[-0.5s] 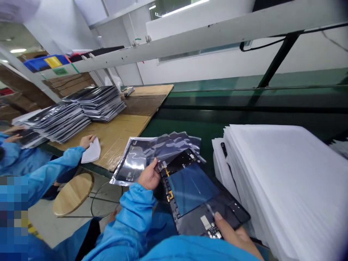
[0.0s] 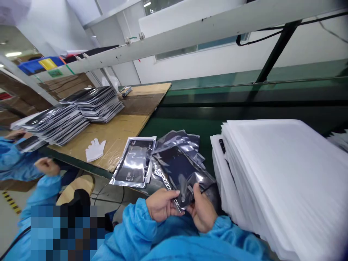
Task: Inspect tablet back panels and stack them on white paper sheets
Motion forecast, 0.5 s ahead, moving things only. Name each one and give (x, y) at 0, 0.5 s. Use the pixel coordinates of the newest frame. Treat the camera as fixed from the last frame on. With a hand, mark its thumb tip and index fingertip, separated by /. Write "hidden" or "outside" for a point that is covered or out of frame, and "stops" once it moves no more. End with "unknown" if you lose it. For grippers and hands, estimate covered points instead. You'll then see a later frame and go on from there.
right hand: (195, 184)/(189, 188) (187, 188)/(185, 191)

